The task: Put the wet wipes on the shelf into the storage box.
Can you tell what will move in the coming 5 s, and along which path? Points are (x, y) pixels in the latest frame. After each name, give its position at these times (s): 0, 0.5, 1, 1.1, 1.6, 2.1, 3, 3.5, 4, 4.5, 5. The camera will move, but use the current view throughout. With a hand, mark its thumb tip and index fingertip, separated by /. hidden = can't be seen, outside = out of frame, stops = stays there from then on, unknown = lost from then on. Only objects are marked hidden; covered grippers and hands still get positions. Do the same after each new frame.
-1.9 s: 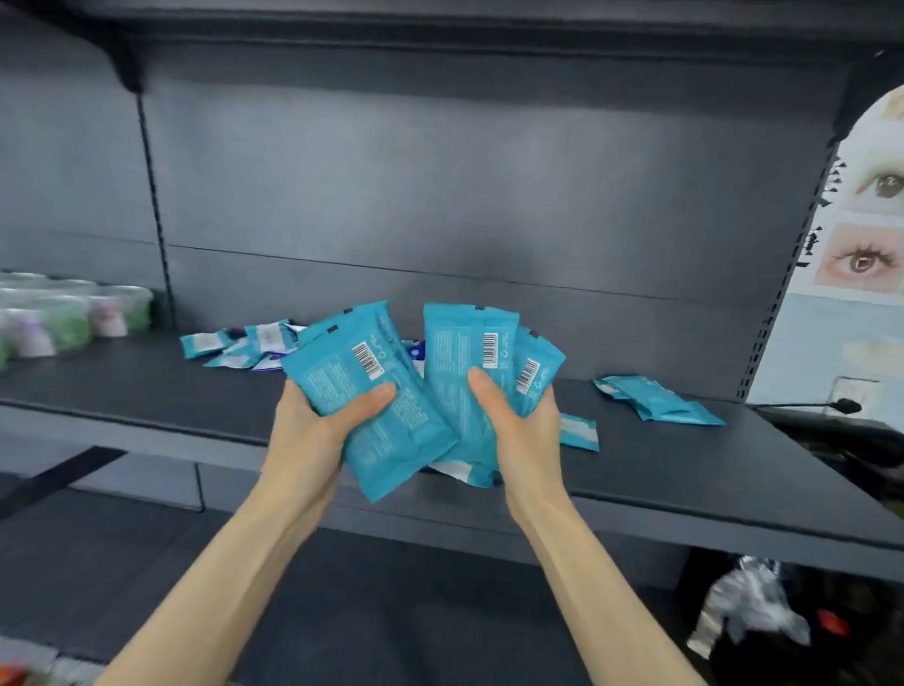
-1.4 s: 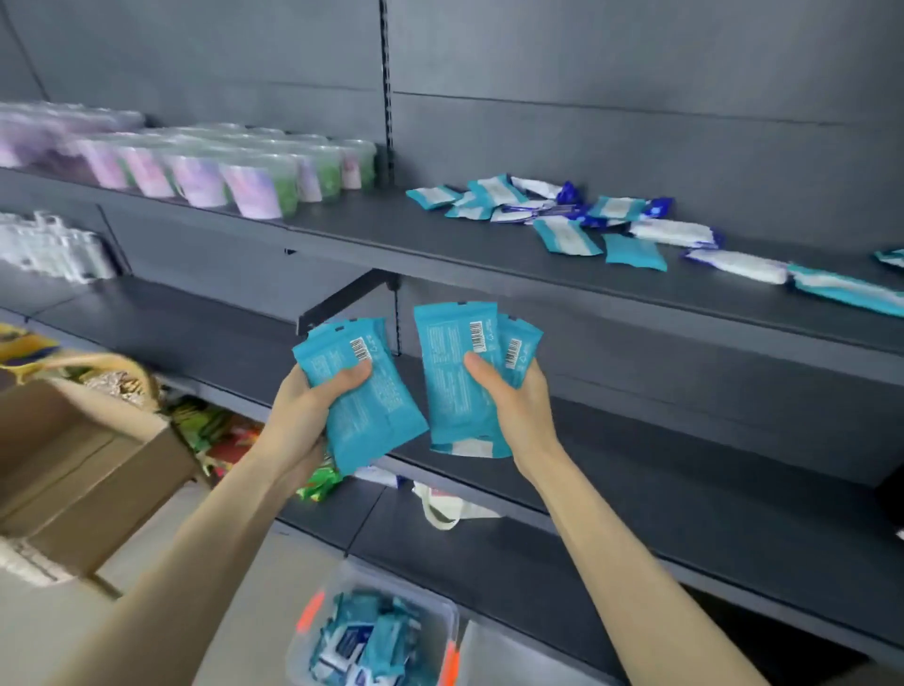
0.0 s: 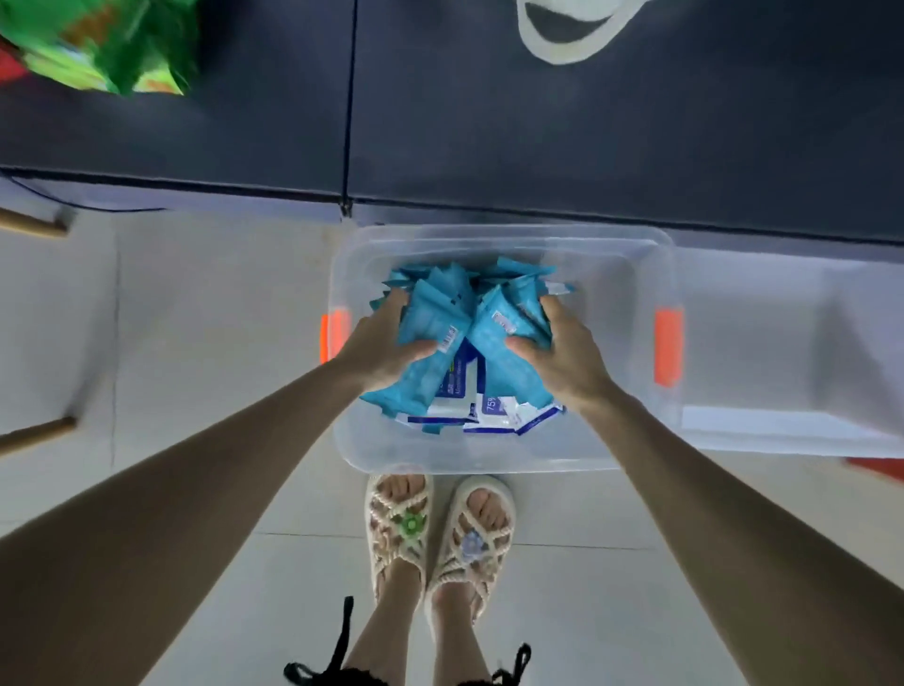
bunch of teal wet wipe packs: (427, 342) (439, 374) (432, 384) stops
left hand: (438, 341)/(416, 303) (429, 376)/(412, 335) unknown
right hand: (503, 334)/(523, 317) (494, 360)/(522, 297) unknown

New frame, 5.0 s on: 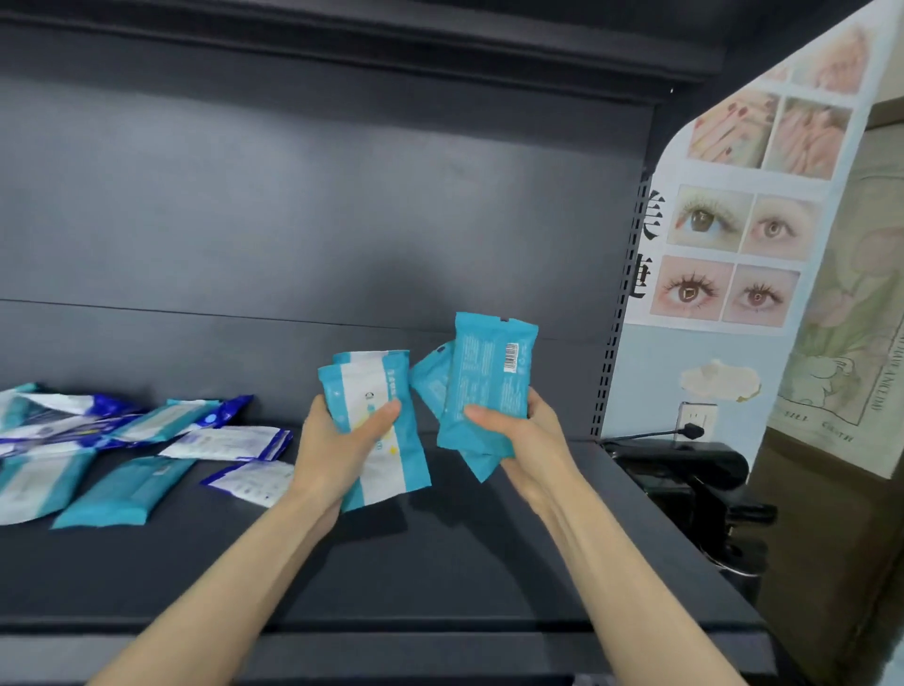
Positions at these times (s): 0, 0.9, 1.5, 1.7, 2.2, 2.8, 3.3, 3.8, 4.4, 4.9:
bunch of teal and white wet wipe packs: (376, 429) hidden outside outside outside outside outside stops
bunch of teal wet wipe packs: (482, 390) outside outside outside outside outside outside stops
bunch of teal and white wet wipe packs: (38, 485) (38, 485) (38, 485) (38, 485) (38, 485) (38, 485) (38, 485) (38, 485) (38, 485) (59, 484)

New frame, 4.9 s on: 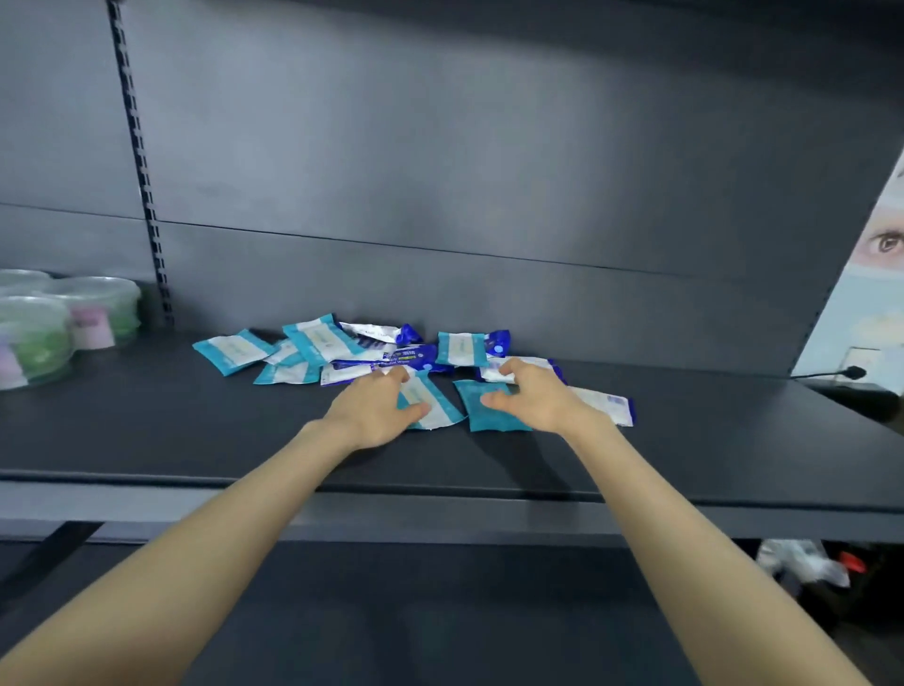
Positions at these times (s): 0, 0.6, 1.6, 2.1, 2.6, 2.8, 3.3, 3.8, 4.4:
bunch of teal and white wet wipe packs: (428, 400) (398, 414) (341, 348) (307, 356) outside outside outside outside outside
bunch of teal wet wipe packs: (490, 405) (487, 405) (451, 360) (414, 358) outside outside outside outside outside
left hand: (428, 402)/(402, 371) (409, 415)/(377, 382) (343, 343)/(322, 331) (312, 352)/(289, 318) outside outside outside outside outside
right hand: (481, 393)/(498, 364) (462, 403)/(479, 382) (429, 349)/(452, 337) (380, 349)/(410, 325) outside outside outside outside outside

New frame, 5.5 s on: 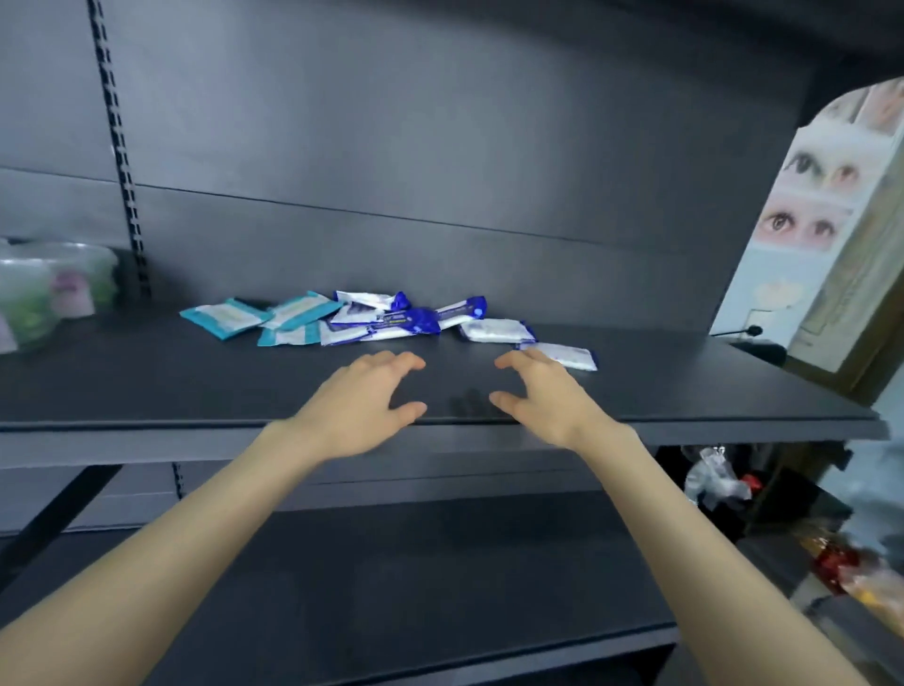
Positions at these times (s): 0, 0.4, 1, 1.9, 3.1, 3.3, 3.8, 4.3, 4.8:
bunch of blue and white alcohol wipe packs: (455, 311) (455, 311) (466, 312) (465, 306) (452, 265) (374, 318) outside outside outside
bunch of white and blue alcohol wipe packs: (561, 355) (543, 350) (550, 368) (526, 345) (530, 301) (467, 335) outside outside outside
left hand: (425, 401)/(426, 357) (491, 346)/(480, 326) (497, 332)/(490, 320) (464, 305)/(447, 307) (460, 256)/(444, 246) (382, 307)/(368, 294) outside outside outside
right hand: (492, 391)/(495, 359) (541, 343)/(542, 329) (538, 353)/(549, 349) (519, 323)/(528, 315) (538, 275)/(538, 276) (475, 305)/(471, 308) (234, 678)/(241, 669) outside outside

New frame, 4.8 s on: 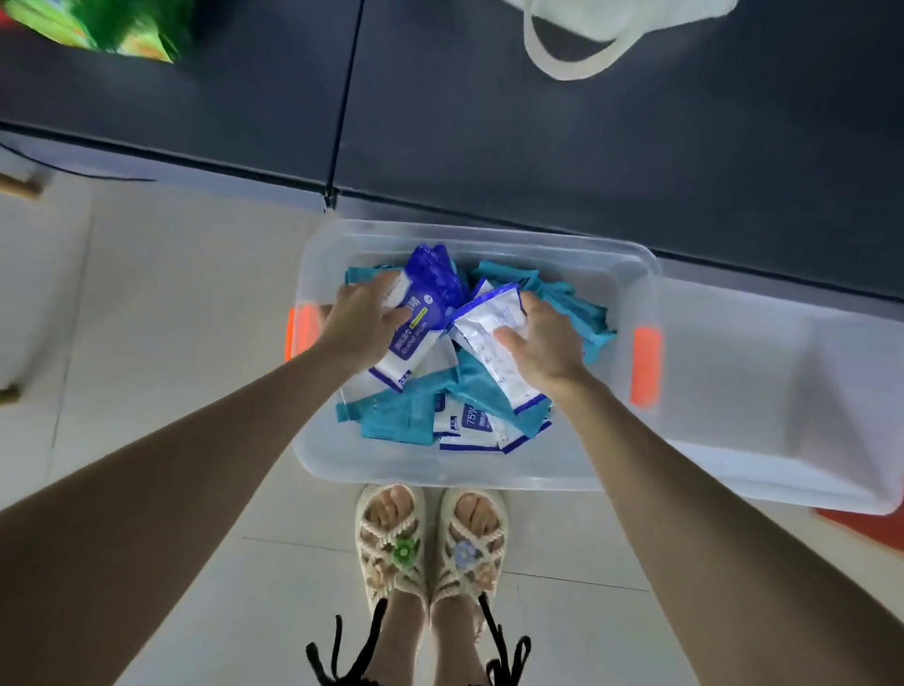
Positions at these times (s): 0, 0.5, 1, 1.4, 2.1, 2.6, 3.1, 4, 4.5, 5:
bunch of blue and white alcohol wipe packs: (415, 317) (403, 357) (403, 357) (403, 357) (403, 357) (403, 357) (403, 357) (403, 357) (403, 357) hidden
bunch of white and blue alcohol wipe packs: (501, 345) (530, 333) (530, 333) (530, 333) (530, 333) (530, 333) (530, 333) (530, 333) (530, 333) hidden
left hand: (409, 304)/(398, 273) (402, 356)/(395, 303) unknown
right hand: (496, 323)/(513, 301) (527, 372)/(540, 334) unknown

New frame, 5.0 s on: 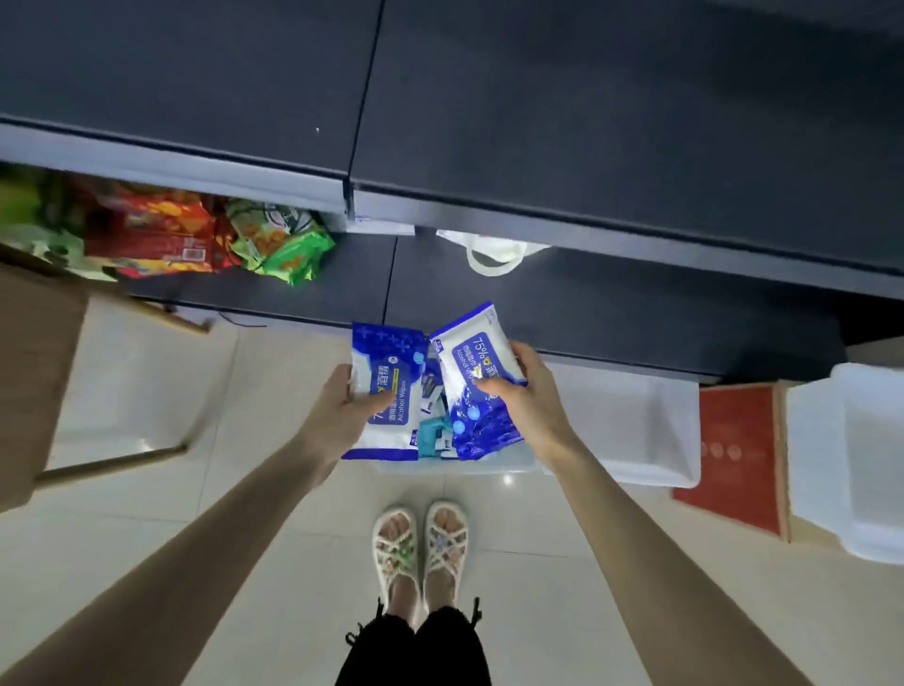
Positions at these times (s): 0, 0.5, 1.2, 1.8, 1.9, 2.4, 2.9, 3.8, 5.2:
bunch of blue and white alcohol wipe packs: (386, 392) (420, 401) (425, 415) (425, 415) (425, 415) hidden hidden hidden hidden
bunch of blue and white alcohol wipe packs: (480, 382) (466, 408) (467, 419) (467, 419) (467, 419) hidden hidden hidden hidden
left hand: (393, 396)/(381, 382) (417, 406)/(411, 393) (424, 415)/(419, 389) (770, 156)/outside unknown
right hand: (476, 377)/(490, 353) (462, 407)/(468, 390) (475, 416)/(481, 403) outside unknown

